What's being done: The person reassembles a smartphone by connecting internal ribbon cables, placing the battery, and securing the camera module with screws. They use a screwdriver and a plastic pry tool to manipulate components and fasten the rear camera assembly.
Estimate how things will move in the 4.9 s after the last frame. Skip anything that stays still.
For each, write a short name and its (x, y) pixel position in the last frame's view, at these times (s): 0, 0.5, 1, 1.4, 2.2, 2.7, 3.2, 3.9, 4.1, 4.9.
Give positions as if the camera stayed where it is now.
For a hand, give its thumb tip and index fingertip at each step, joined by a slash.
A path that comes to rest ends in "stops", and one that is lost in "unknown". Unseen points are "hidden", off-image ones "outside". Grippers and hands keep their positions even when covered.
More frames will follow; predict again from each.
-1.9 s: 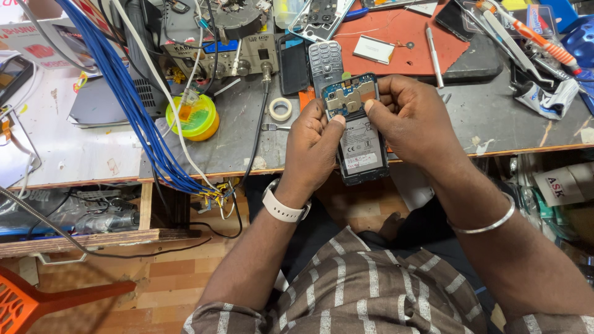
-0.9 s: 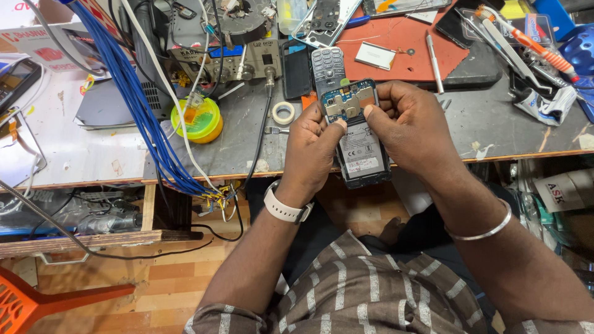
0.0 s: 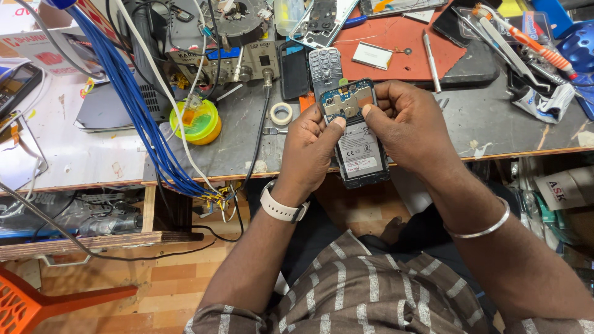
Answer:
left hand: (342, 121)/(348, 107) (343, 123)/(350, 104) (348, 122)/(354, 102) (351, 120)/(356, 103) (346, 120)/(351, 104) (346, 123)/(350, 102) (344, 119)/(350, 100) (341, 122)/(346, 111) (340, 121)/(345, 114) (341, 115)/(336, 90)
right hand: (366, 110)/(358, 102) (368, 109)/(359, 102) (353, 115)/(358, 97) (352, 112)/(361, 99) (350, 112)/(351, 100) (351, 113)/(358, 102) (364, 107)/(356, 90) (364, 116)/(358, 103) (364, 116)/(356, 105) (423, 121)/(422, 103)

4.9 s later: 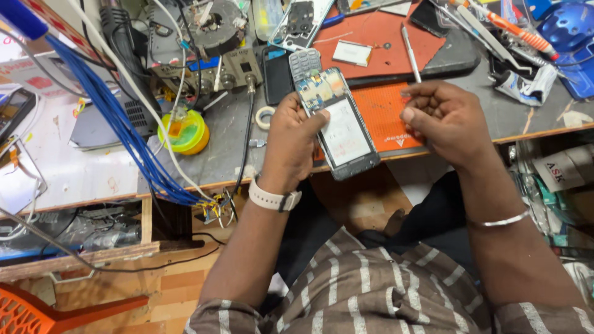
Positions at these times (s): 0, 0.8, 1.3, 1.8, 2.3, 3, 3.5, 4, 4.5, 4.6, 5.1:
opened smartphone: (338, 124) (348, 138) (350, 137) (351, 139) (344, 127) (320, 109) (326, 117) (331, 114) (333, 116) (333, 116) (338, 113)
left hand: (326, 113)/(320, 89) (344, 131)/(326, 82) (344, 133)/(331, 83) (343, 131)/(326, 81) (331, 121)/(311, 84) (318, 115)/(312, 97) (320, 123)/(315, 98) (323, 121)/(318, 93) (325, 122)/(320, 93) (326, 123)/(321, 93) (330, 121)/(324, 90)
right hand: (408, 112)/(407, 94) (352, 107)/(346, 90) (361, 98)/(360, 79) (375, 92)/(373, 67) (367, 135)/(364, 101) (381, 126)/(390, 89) (441, 95)/(447, 86) (441, 93)/(445, 85) (518, 50)/(510, 28) (513, 53)/(507, 30) (498, 28)/(504, 23)

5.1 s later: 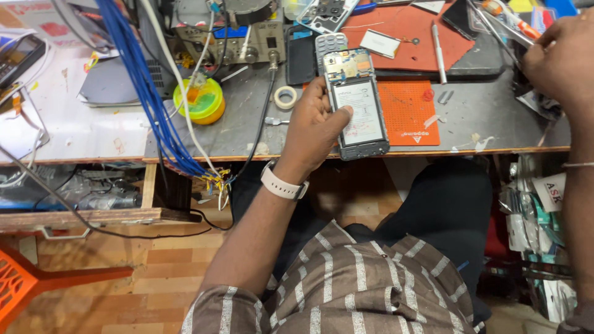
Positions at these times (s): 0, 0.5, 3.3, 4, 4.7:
opened smartphone: (356, 104) (350, 107) (360, 93) (347, 96) (345, 95)
phone back cover: (327, 12) (327, 12) hidden (451, 99) (440, 116)
silver precision screwdriver: hidden hidden hidden (453, 133) (455, 111)
left hand: (348, 111)/(345, 79) (343, 114)/(340, 82) (355, 97)/(346, 62) (341, 103)/(334, 74) (340, 103)/(332, 73)
right hand: (525, 41)/(531, 37) (553, 52)/(566, 44) unknown

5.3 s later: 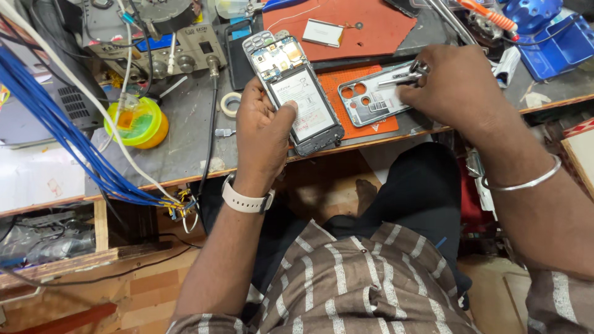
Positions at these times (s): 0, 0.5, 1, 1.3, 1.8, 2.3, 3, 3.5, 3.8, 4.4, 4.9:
opened smartphone: (297, 96) (300, 97) (300, 102) (303, 103) (303, 98) (304, 100) (319, 113) (323, 117) (318, 120) stops
black camera cover plate: (411, 82) (411, 82) (411, 82) (410, 77) (412, 79) (432, 49) (324, 70) (285, 71) (283, 76) stops
silver precision screwdriver: (404, 77) (403, 77) (421, 76) (433, 76) (427, 78) (418, 60) (400, 23) (329, 37) (327, 39) (369, 49) (375, 65)
left hand: (292, 105)/(280, 73) (295, 108)/(286, 74) (295, 111)/(286, 77) (297, 115)/(287, 78) (296, 108)/(286, 71) (297, 109)/(290, 75) (314, 114)/(312, 80) (318, 113)/(317, 85) (299, 88)/(308, 103) (286, 81)/(311, 90) (285, 81)/(307, 98)
right hand: (399, 93)/(424, 65) (423, 79)/(417, 68) (400, 55)/(425, 34) (414, 107)/(442, 68) (409, 98)/(431, 68) (448, 52)/(445, 41) (369, 53)/(367, 38) (319, 56)/(309, 48) (308, 61)/(311, 35) (332, 73)/(335, 70) (337, 73)/(340, 64)

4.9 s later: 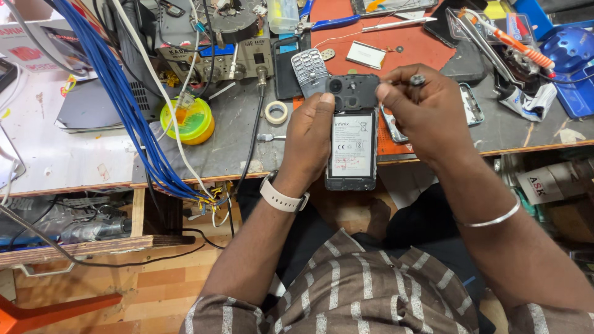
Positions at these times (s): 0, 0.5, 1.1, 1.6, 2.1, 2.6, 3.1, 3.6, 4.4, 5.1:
opened smartphone: (353, 134) (351, 148) (352, 151) (353, 146) (354, 148) (353, 150) (348, 151) (350, 151) (351, 149) (355, 151)
black camera cover plate: (354, 93) (356, 110) (359, 113) (358, 109) (357, 110) (355, 108) (350, 111) (352, 110) (354, 108) (356, 114)
silver precision screwdriver: (416, 90) (417, 94) (419, 100) (405, 111) (396, 106) (522, 86) (491, 107) (454, 120) (418, 123) (418, 109)
left hand: (329, 96)/(346, 114) (336, 100)/(347, 120) (338, 104)/(349, 121) (339, 102)/(344, 116) (353, 121)/(352, 110) (348, 119)/(354, 103) (345, 123)/(350, 110) (353, 131)/(353, 122) (360, 133)/(357, 126) (355, 135)/(351, 95)
right hand: (379, 94)/(382, 86) (382, 103)/(381, 102) (387, 107)/(387, 106) (375, 121)/(375, 116) (365, 116)/(375, 115) (535, 70)/(503, 87) (490, 104)/(516, 98) (449, 125)/(478, 111) (412, 127)/(438, 112) (408, 116)/(432, 95)

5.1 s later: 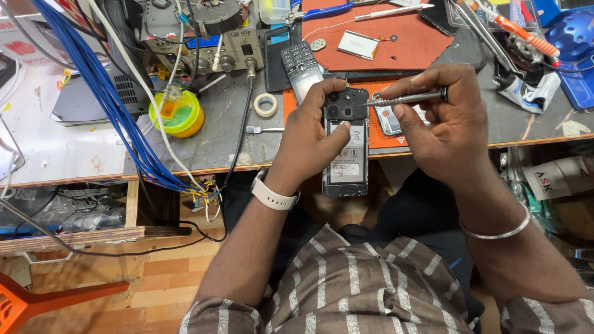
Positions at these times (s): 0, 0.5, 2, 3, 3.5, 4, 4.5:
opened smartphone: (346, 143) (346, 144) (345, 152) (329, 100) (333, 111) (345, 118) (346, 116)
black camera cover plate: (346, 105) (347, 106) (344, 114) (327, 86) (318, 72) (338, 78) (340, 77)
silver precision screwdriver: (408, 99) (394, 90) (374, 87) (505, 81) (516, 98) (459, 107) (420, 109)
left hand: (346, 126)/(342, 86) (347, 128)/(341, 85) (347, 119)/(340, 95) (322, 91)/(318, 76) (334, 127)/(337, 98) (357, 128)/(354, 110) (365, 125)/(361, 119)
right hand: (399, 107)/(422, 84) (389, 98)/(408, 75) (358, 96)/(377, 69) (483, 77)/(531, 58) (499, 95)/(541, 86) (449, 101)/(484, 89) (410, 108)/(445, 90)

